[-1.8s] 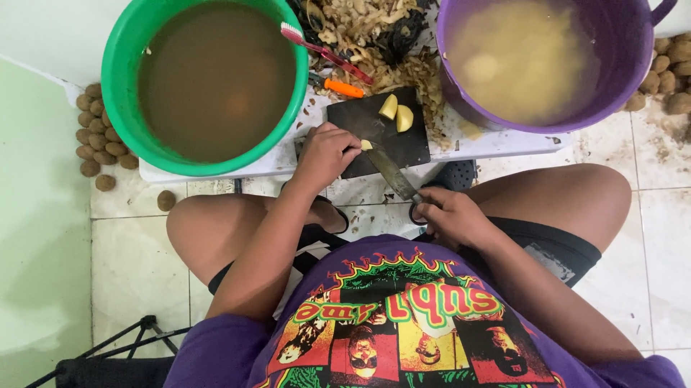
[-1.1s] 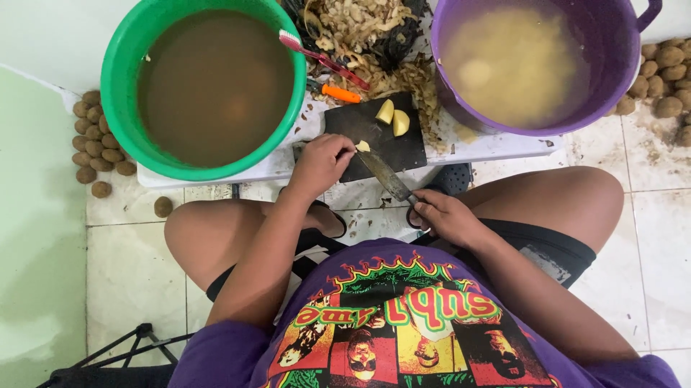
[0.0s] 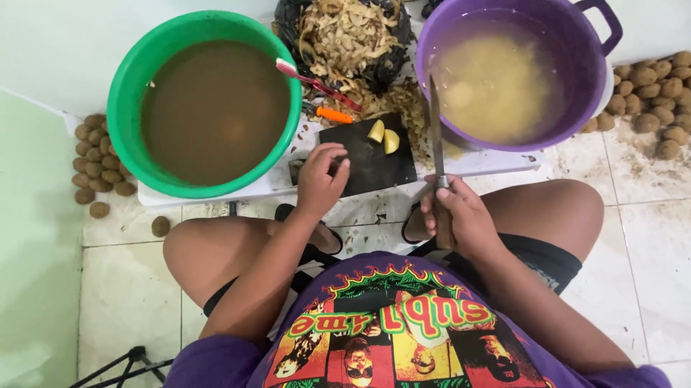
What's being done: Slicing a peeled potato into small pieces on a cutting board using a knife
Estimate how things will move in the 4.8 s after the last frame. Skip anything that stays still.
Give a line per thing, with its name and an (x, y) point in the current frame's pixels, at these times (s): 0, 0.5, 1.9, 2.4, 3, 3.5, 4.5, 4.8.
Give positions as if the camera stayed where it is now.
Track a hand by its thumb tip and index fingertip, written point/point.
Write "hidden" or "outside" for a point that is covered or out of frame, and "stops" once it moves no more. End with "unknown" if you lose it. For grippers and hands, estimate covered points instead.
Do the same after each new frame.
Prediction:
kitchen knife: (438, 156) (435, 162) (400, 170) (386, 173) (389, 175) (387, 177) (381, 178) (385, 181)
peeled potato wedge: (376, 131) (379, 130) (354, 150) stops
left hand: (345, 158)/(346, 152) (379, 147)/(380, 118) (356, 161)/(348, 146) (354, 160)/(350, 148) (362, 166)/(351, 163) (354, 160)/(349, 148) stops
right hand: (441, 192)/(426, 177) (433, 205)/(434, 193) (415, 214)/(417, 189) (403, 216)/(405, 191) (405, 217)/(409, 193) (404, 217)/(404, 193) (394, 212)/(400, 194) (404, 217)/(410, 201)

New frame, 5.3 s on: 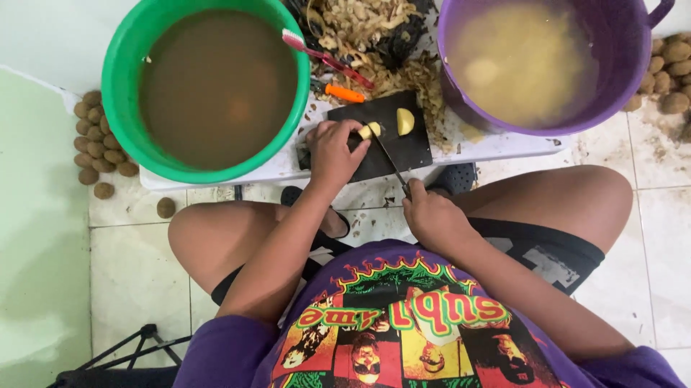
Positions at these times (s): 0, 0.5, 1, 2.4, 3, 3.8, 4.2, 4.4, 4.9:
peeled potato wedge: (367, 130) (365, 133) (360, 129) (359, 133) (360, 134) (360, 144) stops
left hand: (366, 142)/(359, 128) (367, 142)/(366, 126) (358, 137)/(352, 124) (354, 144)/(352, 130) (360, 142)/(353, 126) (362, 151)/(357, 136) (363, 149)/(359, 143) stops

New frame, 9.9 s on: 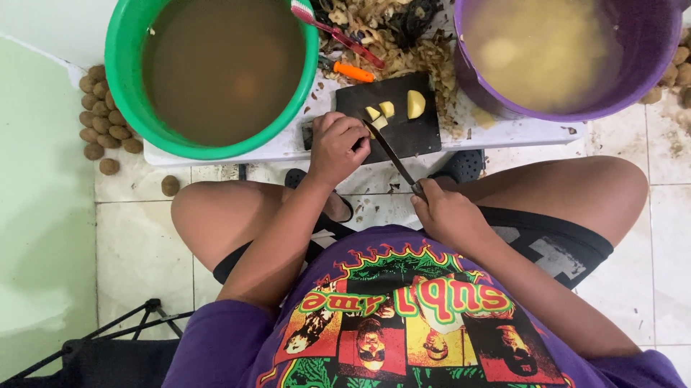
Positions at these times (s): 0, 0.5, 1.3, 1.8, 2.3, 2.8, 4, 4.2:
left hand: (363, 134)/(366, 136) (363, 134)/(367, 135) (363, 133)/(366, 135) (361, 135)/(364, 135) (361, 134)/(364, 137) (363, 135)/(367, 134) (371, 141)/(385, 113) (372, 141)/(383, 119)
right hand: (416, 199)/(422, 188) (416, 201)/(422, 187) (413, 204)/(420, 191) (416, 202)/(421, 190) (414, 202)/(421, 191) (421, 206)/(429, 194) (439, 187)/(436, 177) (437, 188)/(434, 177)

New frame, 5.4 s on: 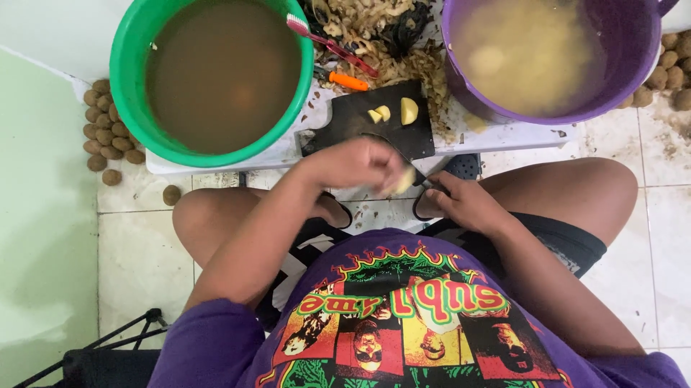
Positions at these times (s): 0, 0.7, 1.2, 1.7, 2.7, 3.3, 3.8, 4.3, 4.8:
kitchen knife: (412, 171) (402, 161) (429, 134) (395, 158) (389, 158) (384, 158) (383, 157) (385, 162) (384, 163)
small peeled potato chunk: (374, 115) (374, 115) (374, 117) (366, 129) stops
left hand: (389, 180)/(395, 186) (363, 123)/(363, 99) (374, 125)/(375, 111) (371, 140)/(364, 124) (365, 139)/(363, 140) (364, 140)/(363, 138) stops
right hand: (431, 190)/(426, 180) (431, 190)/(427, 179) (443, 175)/(442, 165) (410, 195)/(414, 176) (403, 195)/(409, 179) (394, 195)/(402, 177) (395, 196)/(403, 177) (398, 200)/(404, 181) (396, 203)/(402, 185)

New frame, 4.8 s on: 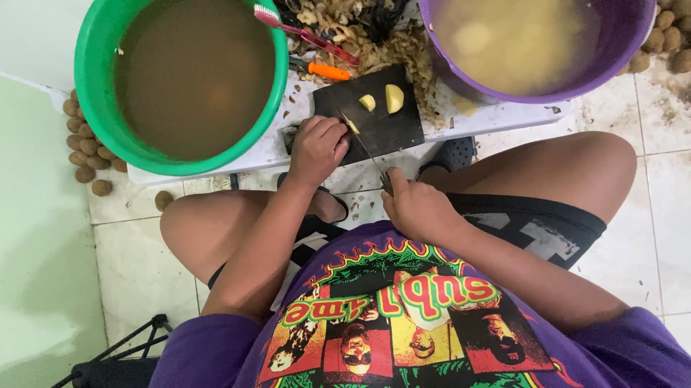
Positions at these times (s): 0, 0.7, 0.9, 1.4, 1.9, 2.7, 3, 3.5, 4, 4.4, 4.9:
kitchen knife: (370, 156) (371, 157) (373, 160) (389, 168) (382, 165) (382, 165) (381, 164) (382, 165) (387, 166) (383, 161) (382, 164)
right hand: (386, 197)/(391, 178) (387, 202)/(393, 182) (391, 203)/(398, 185) (406, 208)/(411, 191) (401, 204)/(406, 187) (401, 203)/(407, 190) (399, 205)/(406, 190) (400, 207)/(407, 191) (407, 200)/(403, 195) (402, 204)/(408, 191) (401, 203)/(406, 191)

